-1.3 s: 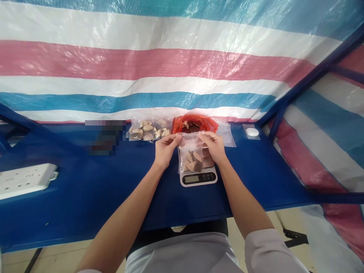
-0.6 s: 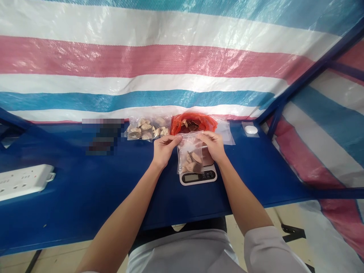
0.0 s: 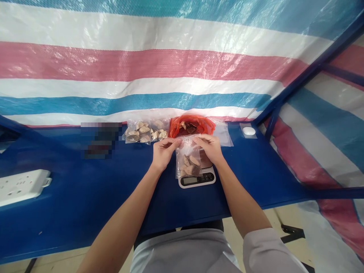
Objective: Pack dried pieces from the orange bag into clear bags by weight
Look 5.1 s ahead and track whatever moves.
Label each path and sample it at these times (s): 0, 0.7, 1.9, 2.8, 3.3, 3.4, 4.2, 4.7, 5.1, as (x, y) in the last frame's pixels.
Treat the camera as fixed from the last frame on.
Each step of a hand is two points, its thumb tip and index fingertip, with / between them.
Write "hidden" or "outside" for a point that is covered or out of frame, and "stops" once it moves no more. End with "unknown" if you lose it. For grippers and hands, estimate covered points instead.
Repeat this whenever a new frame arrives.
clear zip bag of dried pieces: (188, 159) (188, 160) (187, 160) (187, 159) (189, 159) (189, 158) (187, 155) (179, 148) (158, 136)
left hand: (181, 141)/(180, 143) (184, 141)/(182, 141) (187, 141)/(184, 141) (185, 139)/(184, 140) (184, 140)/(183, 140) (183, 139)/(182, 139) (180, 136)/(180, 137) (170, 130)/(171, 129) (141, 116)/(146, 120)
right hand: (193, 138)/(193, 142) (191, 139)/(191, 140) (192, 141)/(191, 143) (191, 140)/(189, 141) (191, 139)/(189, 141) (191, 139)/(190, 141) (193, 136)/(192, 138) (185, 143)/(182, 139) (162, 129)/(162, 128)

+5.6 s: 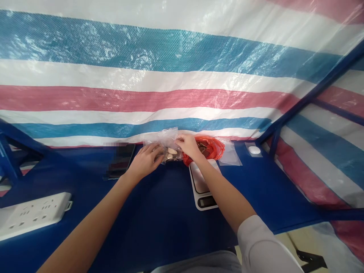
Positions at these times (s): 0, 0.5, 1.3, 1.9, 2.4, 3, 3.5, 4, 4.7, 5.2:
left hand: (163, 155)/(165, 149) (163, 159)/(165, 150) (158, 157)/(163, 151) (160, 155)/(161, 146) (163, 155)/(163, 147) (185, 173)/(183, 164) stops
right hand: (175, 142)/(173, 143) (171, 153)/(167, 148) (172, 152)/(169, 146) (166, 154)/(166, 146) (174, 152)/(172, 146) (228, 162)/(223, 157) (227, 163)/(223, 159) (227, 165)/(223, 162) (228, 164)/(224, 163) (237, 160)/(233, 158)

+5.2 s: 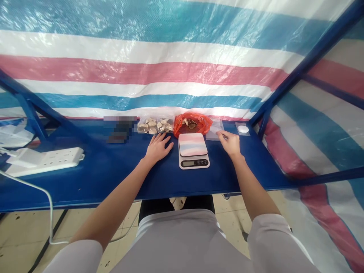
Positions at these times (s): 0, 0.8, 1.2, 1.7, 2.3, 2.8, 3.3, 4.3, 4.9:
clear zip bag: (215, 130) (194, 130) (189, 131) (166, 138) (171, 136) (172, 137) (173, 135) (179, 133) (180, 132)
left hand: (172, 143)/(171, 137) (186, 121)/(190, 123) (178, 124)/(177, 121) (169, 123)/(170, 121) (174, 123)/(174, 121) (176, 120)/(174, 127) (178, 124)/(177, 128) (189, 139)/(175, 114) (186, 133)/(179, 119)
right hand: (219, 133)/(216, 133) (198, 115)/(198, 117) (197, 116)/(196, 120) (178, 119)/(176, 122) (179, 124)/(179, 124) (179, 128)/(176, 128) (177, 127)/(177, 131) (181, 125)/(182, 130) (185, 118)/(181, 118)

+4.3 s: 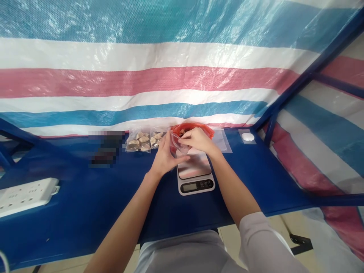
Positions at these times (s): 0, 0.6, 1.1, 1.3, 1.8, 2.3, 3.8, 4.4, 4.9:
clear zip bag: (177, 149) (179, 148) (177, 151) (178, 151) (172, 147) (169, 147) (170, 146) (176, 147) (176, 151)
left hand: (189, 157)/(171, 128) (185, 149)/(177, 133) (185, 151)/(177, 134) (187, 153)/(177, 132) (181, 144)/(172, 131) (177, 144)/(168, 132) (178, 142)/(171, 131) (186, 147)/(180, 132) (187, 150)/(182, 134)
right hand: (179, 141)/(181, 146) (184, 134)/(179, 133) (180, 144)/(178, 149) (178, 142)/(176, 143) (188, 135)/(185, 133) (183, 132)/(180, 131) (181, 132)/(180, 134) (183, 136)/(181, 137) unknown

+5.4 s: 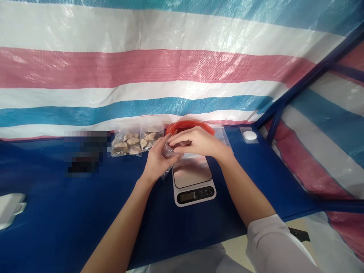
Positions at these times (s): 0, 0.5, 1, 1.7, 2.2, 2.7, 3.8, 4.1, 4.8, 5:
handful of dried pieces: hidden hidden hidden hidden hidden hidden (189, 135) (180, 134) (171, 146) (170, 146)
left hand: (183, 154)/(174, 133) (175, 148)/(166, 133) (176, 149)/(168, 134) (177, 150)/(169, 135) (178, 150)/(170, 136) (178, 151)/(171, 136) (178, 151)/(171, 137) stops
right hand: (176, 149)/(171, 149) (193, 138)/(188, 136) (190, 140)/(183, 135) (193, 134)/(191, 136) (191, 132)/(189, 133) (190, 132)/(187, 133) (187, 135)/(183, 134) (181, 135)/(177, 133) (171, 145)/(163, 149) (170, 147)/(162, 151)

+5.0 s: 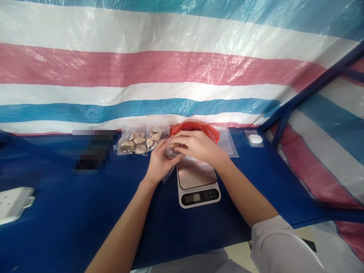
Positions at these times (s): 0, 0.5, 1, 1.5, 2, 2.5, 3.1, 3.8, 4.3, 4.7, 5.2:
clear zip bag: (172, 155) (170, 155) (168, 150) (174, 153) (171, 152) (172, 152) (172, 152) (172, 155) (171, 156) (175, 157) (189, 161)
handful of dried pieces: hidden hidden hidden hidden hidden hidden (193, 136) (179, 146) (171, 153) (175, 160) (180, 169)
left hand: (184, 154)/(179, 139) (184, 155)/(175, 134) (179, 148)/(169, 129) (185, 155)/(177, 135) (181, 152)/(173, 134) (181, 153)/(173, 134) (182, 152)/(174, 135) (184, 156)/(178, 137) (183, 156)/(175, 135) (188, 158)/(177, 132) (187, 170)/(183, 147)
right hand: (176, 146)/(169, 150) (178, 148)/(170, 151) (199, 137)/(193, 137) (196, 141)/(189, 140) (191, 138)/(186, 135) (191, 137)/(187, 135) (193, 135)/(190, 134) (180, 143)/(175, 149) unknown

